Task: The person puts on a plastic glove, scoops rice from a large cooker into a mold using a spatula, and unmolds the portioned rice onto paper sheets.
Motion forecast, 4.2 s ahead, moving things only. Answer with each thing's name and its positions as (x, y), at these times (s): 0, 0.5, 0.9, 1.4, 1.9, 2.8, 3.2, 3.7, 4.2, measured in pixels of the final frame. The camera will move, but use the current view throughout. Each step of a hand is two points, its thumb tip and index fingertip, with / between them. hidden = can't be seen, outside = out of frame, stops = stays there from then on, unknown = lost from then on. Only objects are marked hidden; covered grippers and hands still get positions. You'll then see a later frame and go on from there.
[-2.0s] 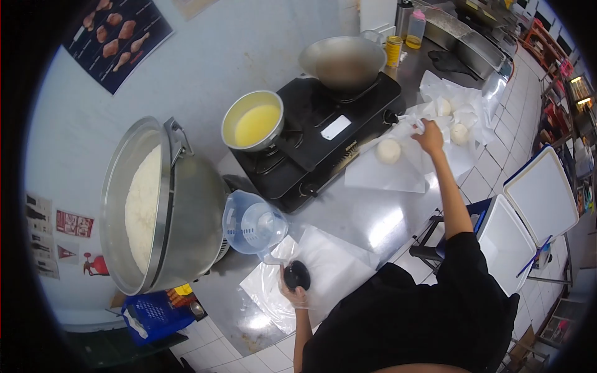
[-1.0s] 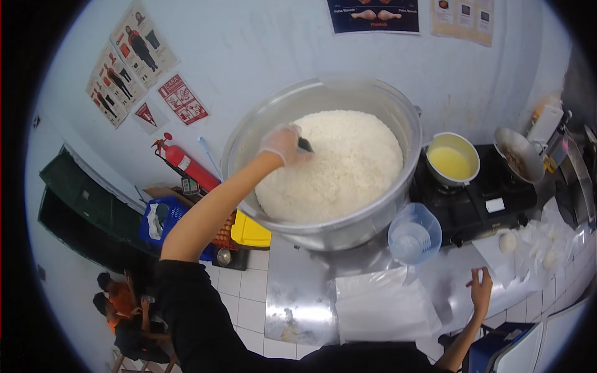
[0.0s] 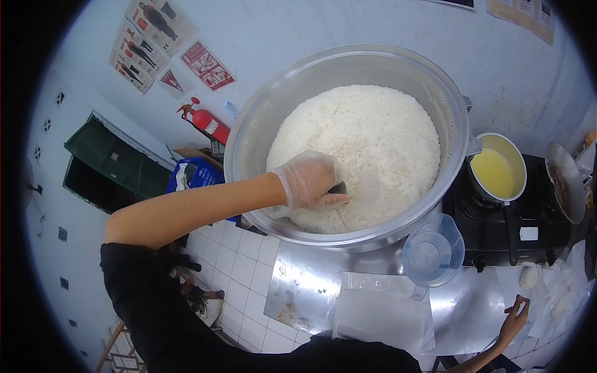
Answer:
small black round rice mold: (336, 187) (319, 182) (313, 133) (310, 129) (275, 90) (336, 283) (350, 325) (380, 335) (375, 315)
white plastic rice paddle: (521, 307) (567, 279) (389, 158) (287, 112) (335, 33) (486, 272) (492, 310) (420, 317) (416, 310)
molded white rice portion: hidden (327, 184) (319, 133) (302, 127) (279, 89) (336, 281) (350, 324) hidden hidden
left hand: (344, 200)/(319, 184) (322, 149)/(328, 154) (282, 91)/(328, 97) (273, 75)/(321, 83) (231, 60)/(283, 57) unknown
right hand: (520, 298)/(518, 301) (562, 273)/(570, 255) outside outside outside unknown

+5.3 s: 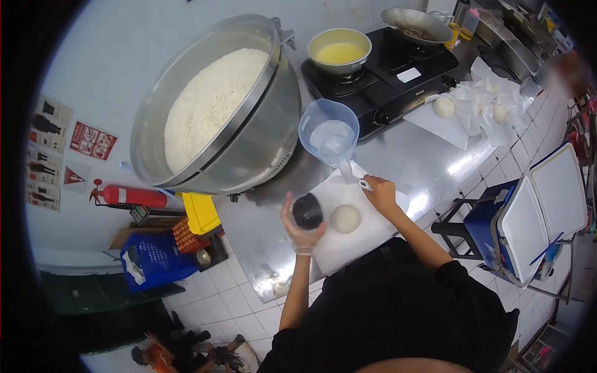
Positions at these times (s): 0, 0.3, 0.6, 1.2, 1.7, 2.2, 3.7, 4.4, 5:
small black round rice mold: (307, 212) (295, 210) (344, 188) (345, 192) (338, 195) (297, 217) (228, 125) (228, 138) (167, 96)
white plastic rice paddle: (387, 194) (393, 198) (385, 194) (480, 152) (503, 121) (511, 129) hidden (502, 62) (432, 34)
white wrapping paper sheet: (353, 219) (350, 219) (349, 220) (438, 175) (470, 147) (491, 127) stops
molded white rice portion: (345, 219) (345, 219) (348, 218) (448, 166) (481, 140) hidden hidden hidden hidden
molded white rice portion: hidden hidden hidden hidden hidden hidden hidden (229, 140) (169, 95)
left hand: (327, 221)/(293, 200) (300, 222)/(290, 198) (349, 204)/(340, 173) (358, 207)/(332, 177) (350, 204)/(320, 183) (269, 231)/(278, 193) (241, 126)/(218, 136) (239, 112)/(230, 123) (138, 82)/(173, 76)
right hand: (362, 186)/(364, 182) (364, 200)/(364, 193) (377, 201)/(380, 196) (472, 152)/(477, 150) (498, 121)/(504, 116) (506, 124)/(513, 122) (488, 68)/(489, 64) (493, 53)/(493, 48) (453, 4)/outside

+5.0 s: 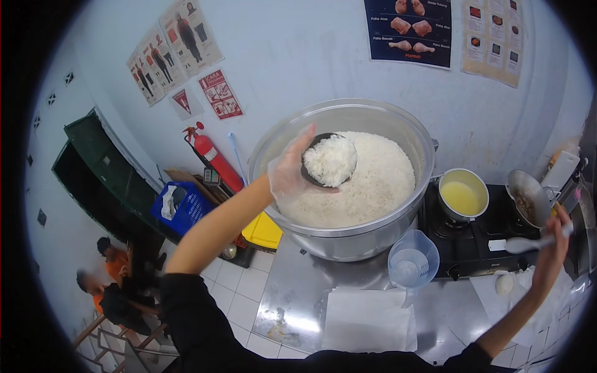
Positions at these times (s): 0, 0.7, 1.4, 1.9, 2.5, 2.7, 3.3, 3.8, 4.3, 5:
small black round rice mold: (328, 160) (333, 143) (317, 123) (309, 203) (374, 330) (371, 328) (367, 331) (328, 313) outside (283, 312)
white plastic rice paddle: (532, 242) (334, 122) (320, 104) (401, 152) (418, 323) (419, 333) (405, 320) (410, 316) (406, 320) (400, 317)
molded white rice portion: (330, 160) (319, 141) (308, 121) (308, 195) hidden hidden hidden (367, 325) stops
left hand: (313, 126)/(342, 145) (309, 119)/(326, 111) (292, 102)/(314, 101) (270, 180)/(329, 179) (378, 339)/(380, 320) (378, 339)/(372, 317) (374, 339)/(362, 320) (307, 321)/(328, 305) outside/(379, 348) (219, 299)/(256, 244)
right hand: (560, 226)/(559, 207) (332, 57)/(342, 45) (322, 36)/(330, 16) (453, 99)/(461, 78) (408, 311)/(419, 301) (402, 312)/(410, 305) (396, 324)/(402, 318) (395, 319)/(404, 314) (400, 314)/(404, 314) (398, 317)/(394, 309)

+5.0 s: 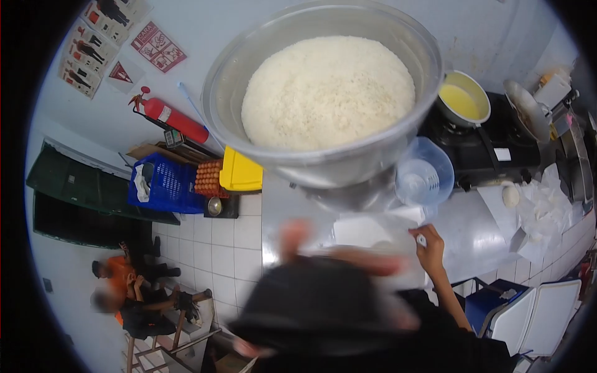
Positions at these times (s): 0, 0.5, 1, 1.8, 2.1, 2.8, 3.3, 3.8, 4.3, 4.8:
small black round rice mold: (312, 306) (174, 209) (173, 198) (179, 236) (206, 274) (379, 219) (375, 221) (359, 231) (232, 167) (346, 54)
white plastic rice paddle: (422, 242) hidden hidden (423, 259) (429, 256) (468, 256) (521, 248) (549, 240) (543, 218) (544, 203)
white wrapping paper sheet: (384, 244) hidden hidden (379, 253) (381, 257) (397, 261) (480, 245) (515, 243) (521, 236) (521, 236)
molded white rice portion: (384, 255) (384, 255) (384, 255) (384, 255) (384, 255) (400, 256) (479, 244) (517, 239) hidden hidden
left hand: (210, 318)/(230, 207) (179, 213)/(165, 195) (170, 199)/(168, 173) (179, 261)/(176, 208) (200, 301)/(200, 238) (367, 212)/(384, 213) (360, 217)/(384, 215) (342, 235)/(358, 219) (200, 195)/(198, 153) (351, 67)/(326, 55)
right hand: (419, 241)/(414, 234) (420, 247)/(422, 240) (419, 240)/(422, 236) (419, 248)/(420, 247) (421, 248)/(423, 248) (460, 254)/(461, 253) (520, 244)/(522, 244) (545, 237)/(554, 234) (543, 213)/(549, 209) (544, 195)/(550, 189)

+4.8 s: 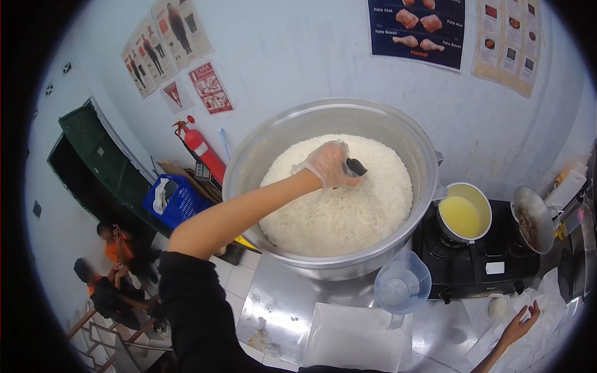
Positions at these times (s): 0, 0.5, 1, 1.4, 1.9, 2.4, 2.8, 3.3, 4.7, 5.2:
small black round rice mold: (354, 167) (356, 171) (360, 166) (387, 192) (363, 204) (371, 195) (353, 210) (294, 160) (281, 143) (287, 130)
white plastic rice paddle: (526, 316) (527, 311) (529, 319) (526, 310) (529, 313) (531, 315) (538, 310) (464, 226) (268, 105) (297, 136)
molded white rice portion: hidden hidden hidden hidden hidden hidden (360, 212) (302, 151) (282, 144) (288, 129)
left hand: (355, 180)/(337, 163) (358, 175)/(342, 163) (369, 164)/(346, 163) (398, 192)/(378, 189) (369, 184)/(358, 188) (379, 199)/(362, 186) (361, 187)/(345, 190) (263, 136)/(300, 133) (265, 109)/(294, 113) (258, 106)/(295, 107)

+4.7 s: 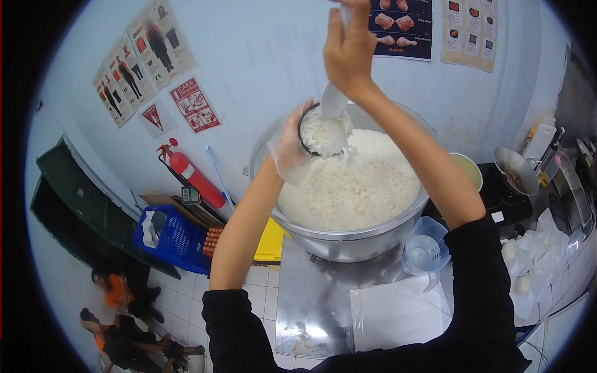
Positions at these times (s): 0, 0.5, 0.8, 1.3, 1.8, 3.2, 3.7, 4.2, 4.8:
small black round rice mold: (324, 131) (318, 122) (332, 139) (337, 130) (337, 132) (407, 315) (386, 325) stops
white plastic rice paddle: (335, 91) (354, 117) (345, 137) (350, 123) (376, 118) (436, 286) (441, 292) (469, 261) (476, 255)
white wrapping paper sheet: (398, 313) (398, 313) (398, 313) (398, 313) (398, 313) (398, 313) (390, 320) stops
molded white rice portion: (326, 131) (319, 121) (323, 123) (329, 127) (335, 130) hidden hidden hidden hidden
left hand: (309, 101)/(330, 104) (293, 101)/(319, 102) (314, 103)/(338, 105) (320, 93)/(342, 102) (316, 103)/(337, 109) (415, 328)/(400, 302) (392, 338)/(380, 314) stops
right hand: (336, 14)/outside (344, 45)/(343, 30) (321, 53)/(318, 36) (342, 44)/(351, 28) (368, 30)/(368, 12) (431, 294)/(439, 280) (435, 296)/(440, 287) (440, 262)/(429, 246) (460, 262)/(463, 255)

